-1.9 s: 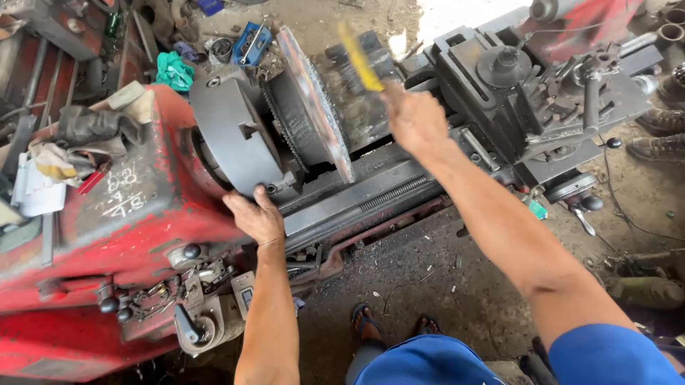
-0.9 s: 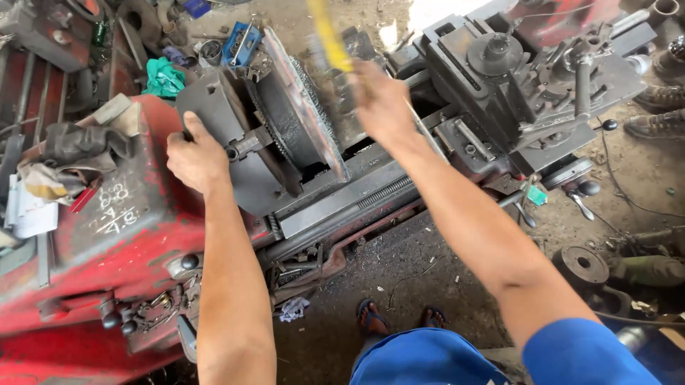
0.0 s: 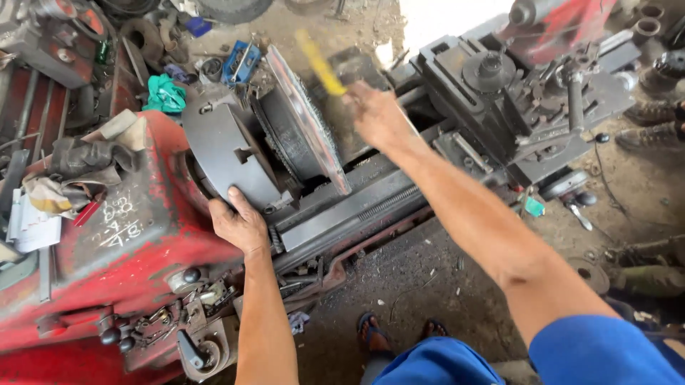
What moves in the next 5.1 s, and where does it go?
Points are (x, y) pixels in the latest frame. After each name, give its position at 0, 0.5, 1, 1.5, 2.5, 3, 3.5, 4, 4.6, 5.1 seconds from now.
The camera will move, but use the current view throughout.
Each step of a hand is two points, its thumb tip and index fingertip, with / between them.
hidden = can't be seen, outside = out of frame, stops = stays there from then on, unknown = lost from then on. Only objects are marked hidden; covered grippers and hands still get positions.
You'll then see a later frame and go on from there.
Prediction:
yellow wire brush: (321, 66) (315, 65) (349, 39) (353, 46) (376, 154) (346, 151) (309, 68) (319, 87) (500, 275) outside
left hand: (229, 192)/(230, 205) (258, 217)/(251, 225) (276, 228)/(265, 233) (199, 145)/(203, 164) (234, 203)/(240, 212) (267, 228)/(261, 231) (198, 132)/(208, 161) (199, 142)/(216, 166) (235, 201)/(237, 213) (288, 284)/(290, 297)
right hand: (346, 109)/(338, 103) (352, 96)/(342, 97) (388, 96)/(376, 79) (387, 95)/(382, 89) (400, 195)/(393, 176) (372, 189)/(364, 182) (332, 97)/(325, 94) (345, 119)/(336, 108) (518, 301)/(514, 295) outside

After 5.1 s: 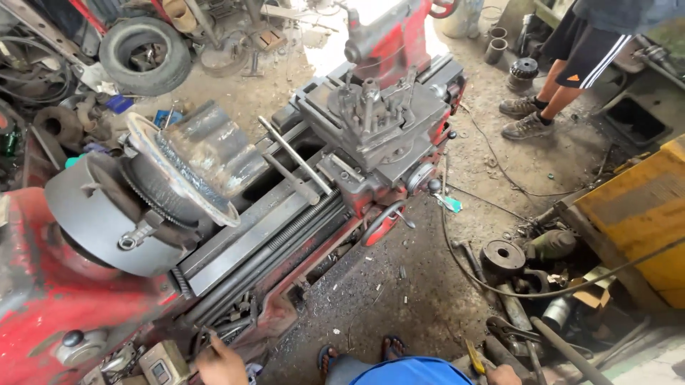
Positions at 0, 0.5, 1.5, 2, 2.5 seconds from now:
yellow wire brush: (475, 359) (393, 279) (312, 142) (319, 95) (320, 98)
left hand: (196, 323)/(203, 337) (303, 359)/(302, 381) (317, 153)/(317, 160) (325, 117)/(324, 109) (304, 85)/(309, 104)
right hand: (486, 368)/(493, 380) (417, 293)/(430, 308) (471, 338)/(488, 345) unknown

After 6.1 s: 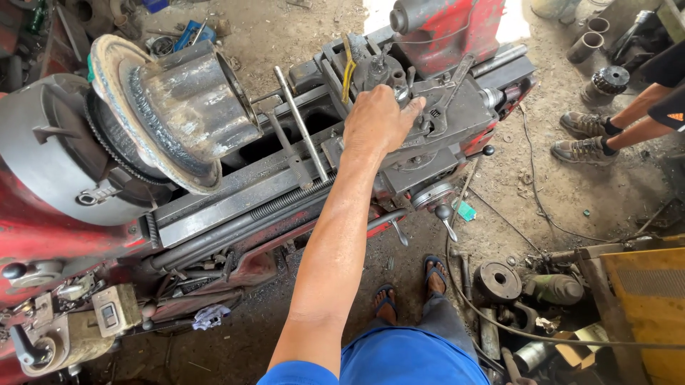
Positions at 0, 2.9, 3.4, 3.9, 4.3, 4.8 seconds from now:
steel chipping hammer: (288, 144) (288, 144) (283, 136) (284, 160) (330, 187) (240, 182)
round steel lathe chuck: (70, 155) (70, 155) (70, 155) (70, 155) (70, 155) (54, 148)
left hand: (417, 100)/(391, 113) (317, 225)/(318, 239) (312, 170)/(292, 178) (309, 207)/(308, 221) (330, 291)/(335, 280) (3, 150)/outside

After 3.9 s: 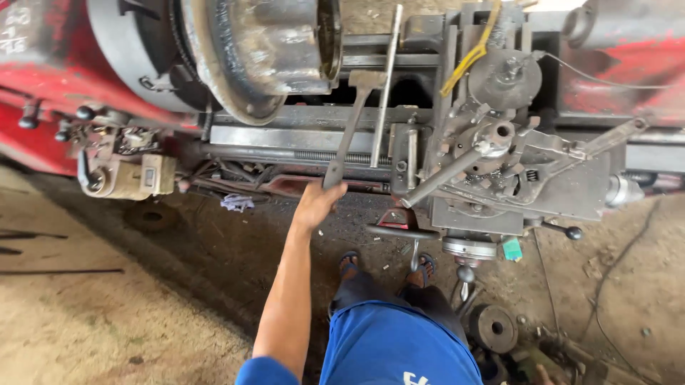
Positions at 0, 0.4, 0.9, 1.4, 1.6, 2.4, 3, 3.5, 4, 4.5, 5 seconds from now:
steel chipping hammer: (351, 126) (345, 192) (252, 140) (232, 72) (232, 60) (236, 40) (229, 25) (231, 23) (226, 31) stops
round steel lathe chuck: (144, 56) (144, 56) (139, 28) (163, 16) (161, 13) stops
welded flanged metal hub: (262, 48) (262, 48) (256, 46) (276, 23) stops
left hand: (346, 188)/(339, 199) (306, 294)/(320, 283) (94, 9)/(89, 17) outside/(118, 6) outside/(118, 5) outside/(121, 5) outside/(121, 5) outside outside/(124, 6) stops
right hand: (544, 359)/(546, 365) (400, 322)/(407, 295) (264, 162)/(277, 151) (240, 101)/(250, 74) (234, 89)/(242, 65) (237, 64)/(246, 42) (229, 51)/(237, 33) (223, 49)/(244, 28) (227, 57)/(229, 46) (228, 59)/(234, 44) (234, 58)/(232, 50)

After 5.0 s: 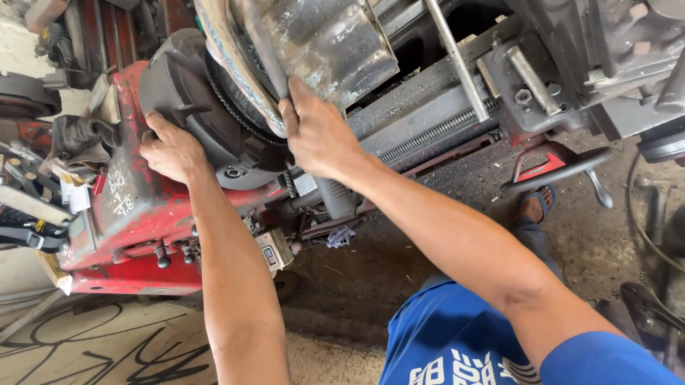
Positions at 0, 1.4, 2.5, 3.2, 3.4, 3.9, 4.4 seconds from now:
steel chipping hammer: (280, 83) (296, 117) (303, 112) (348, 142) (354, 145) (363, 159) (369, 157)
welded flanged metal hub: (300, 51) (299, 56) (300, 56) (301, 66) (303, 67) (301, 68) (299, 71)
right hand: (294, 106)/(286, 101) (308, 144)/(301, 127) (312, 138)/(303, 126) (361, 178)/(357, 158) (363, 176)/(361, 159) (376, 189)/(370, 168) (381, 184)/(375, 168)

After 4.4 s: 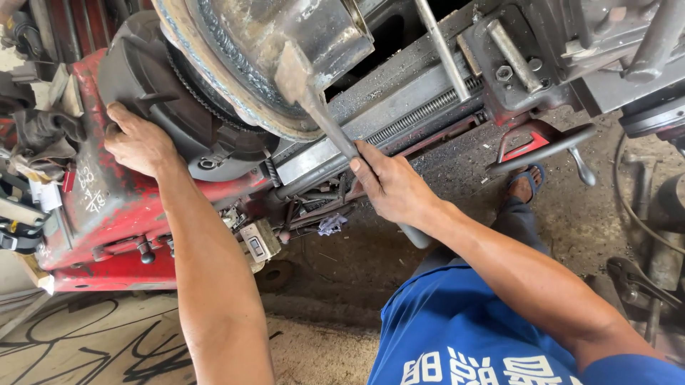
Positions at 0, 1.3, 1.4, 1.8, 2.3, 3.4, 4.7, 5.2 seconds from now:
steel chipping hammer: (338, 136) (358, 148) (357, 147) (359, 163) (332, 133) (313, 121) (329, 132) (329, 127)
welded flanged metal hub: (268, 48) (261, 55) (261, 54) (274, 57) (271, 54) (267, 57) (264, 30) (264, 35)
left hand: (109, 107)/(132, 116) (105, 109)/(133, 121) (104, 109)/(130, 126) (142, 143)/(156, 144) (126, 132)/(128, 139) (120, 126)/(141, 135) (131, 127)/(148, 145) (143, 114)/(130, 107)
right hand: (351, 164)/(346, 148) (368, 168)/(365, 170) (368, 165)/(371, 168) (377, 189)/(377, 180) (347, 154)/(351, 163) (330, 148)/(343, 161) (348, 158)/(362, 174) (350, 155)/(363, 171)

